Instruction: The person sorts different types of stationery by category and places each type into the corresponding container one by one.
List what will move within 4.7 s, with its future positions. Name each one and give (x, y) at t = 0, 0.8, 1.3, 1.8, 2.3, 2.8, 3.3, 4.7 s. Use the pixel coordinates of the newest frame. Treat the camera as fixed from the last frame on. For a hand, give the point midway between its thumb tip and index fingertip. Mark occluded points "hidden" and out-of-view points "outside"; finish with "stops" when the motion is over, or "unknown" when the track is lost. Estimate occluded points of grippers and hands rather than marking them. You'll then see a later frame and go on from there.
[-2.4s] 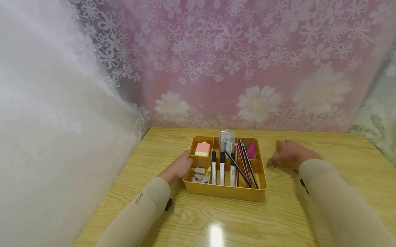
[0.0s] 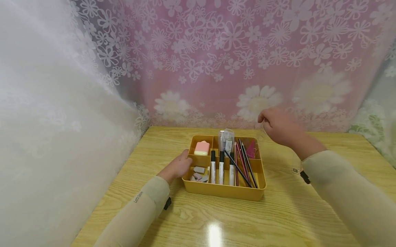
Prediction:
clear plastic set square: (255, 137) (245, 139) (241, 137) stops
pale pink transparent set square: (308, 172) (308, 172) (308, 172) (308, 172) (307, 174) (307, 171) (298, 163) (255, 146)
right hand: (265, 121) (251, 127) (273, 131) (301, 152) (310, 172) (309, 170) (297, 158) (258, 141)

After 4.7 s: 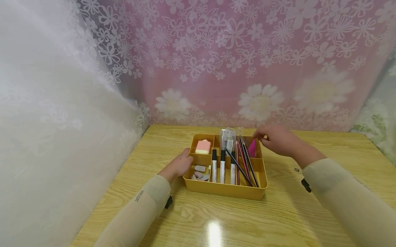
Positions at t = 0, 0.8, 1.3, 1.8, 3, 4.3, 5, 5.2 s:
clear straight ruler: (298, 168) (298, 168) (298, 168) (299, 158) (299, 161) hidden (282, 164) (283, 162)
right hand: (260, 140) (285, 138) (298, 149) (298, 151) (298, 156) unknown

